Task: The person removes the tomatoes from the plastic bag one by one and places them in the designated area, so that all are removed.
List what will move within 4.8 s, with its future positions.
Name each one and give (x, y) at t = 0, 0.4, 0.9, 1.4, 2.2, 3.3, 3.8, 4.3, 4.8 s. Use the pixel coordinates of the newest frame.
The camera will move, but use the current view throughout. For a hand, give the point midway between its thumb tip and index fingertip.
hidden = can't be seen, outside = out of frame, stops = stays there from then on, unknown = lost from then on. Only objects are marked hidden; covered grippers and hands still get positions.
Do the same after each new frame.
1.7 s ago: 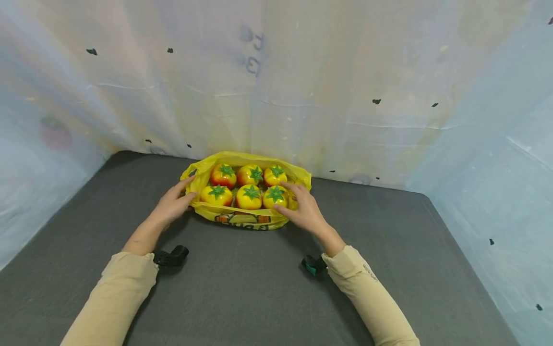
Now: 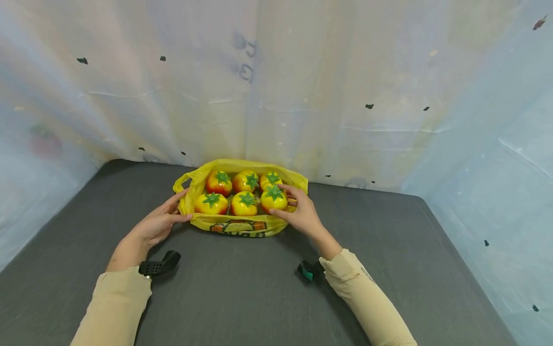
yellow-red tomato: (274, 199) (284, 194) (305, 185) (322, 182) (321, 187) stops
right hand: (270, 198) (281, 193) (303, 185) (320, 181) (320, 186) (329, 184) (322, 176) (300, 171) (283, 172)

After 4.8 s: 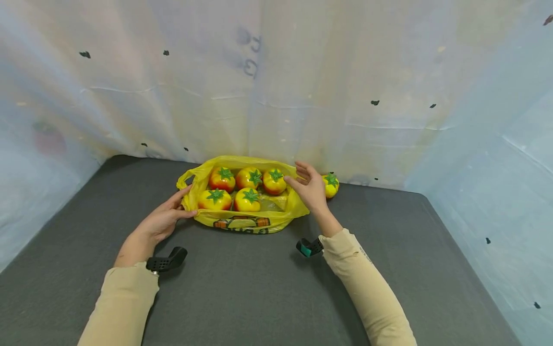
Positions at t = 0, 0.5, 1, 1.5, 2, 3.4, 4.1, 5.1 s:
yellow-red tomato: (274, 182) (274, 182) (275, 181) (275, 181) (275, 181) (292, 190) (314, 193) (343, 190)
right hand: (287, 169) (276, 174) (272, 178) (271, 179) (271, 181) (289, 190) (310, 192) (340, 190)

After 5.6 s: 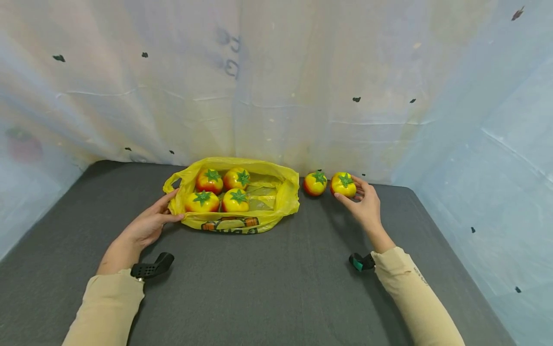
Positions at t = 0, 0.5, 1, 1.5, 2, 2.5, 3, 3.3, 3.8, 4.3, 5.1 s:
right hand: (341, 185) (344, 186) (344, 187) (346, 186) (350, 186) (351, 184) (339, 183) (328, 183) (315, 184) (301, 184) (275, 184)

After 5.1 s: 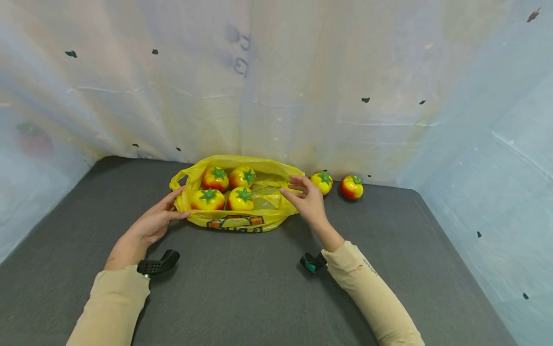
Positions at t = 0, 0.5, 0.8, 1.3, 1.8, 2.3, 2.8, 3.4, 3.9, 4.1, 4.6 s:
yellow-red tomato: (241, 199) (241, 199) (241, 199) (241, 199) (241, 200) (241, 199) (243, 196) (253, 191) (262, 190) (266, 189) (279, 188)
right hand: (281, 184) (265, 187) (256, 190) (244, 194) (239, 195) (237, 197) (241, 192) (251, 186) (261, 185) (265, 185) (278, 184)

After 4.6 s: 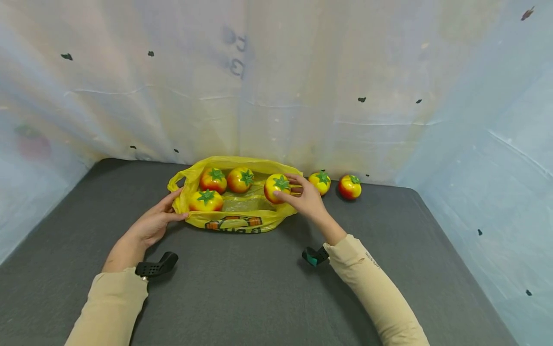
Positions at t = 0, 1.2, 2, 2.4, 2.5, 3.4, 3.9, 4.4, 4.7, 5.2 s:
yellow-red tomato: (277, 188) (312, 193) (335, 203) (347, 205) (349, 206) (371, 205) (377, 201) (379, 195) stops
right hand: (276, 184) (311, 189) (336, 198) (348, 200) (351, 200) (372, 199) (381, 194) (383, 189) stops

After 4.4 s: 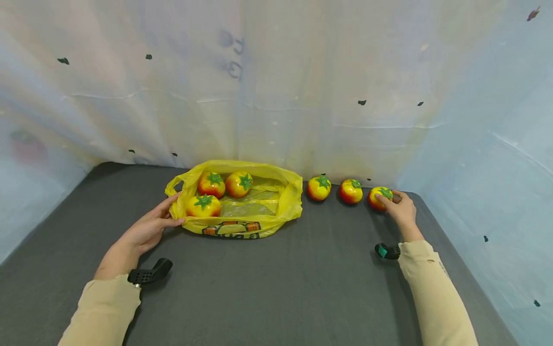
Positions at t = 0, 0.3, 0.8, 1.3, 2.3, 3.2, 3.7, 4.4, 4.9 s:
right hand: (385, 192) (384, 191) (384, 189) (388, 192) (366, 187) (336, 174) (323, 170) (294, 167) (274, 171)

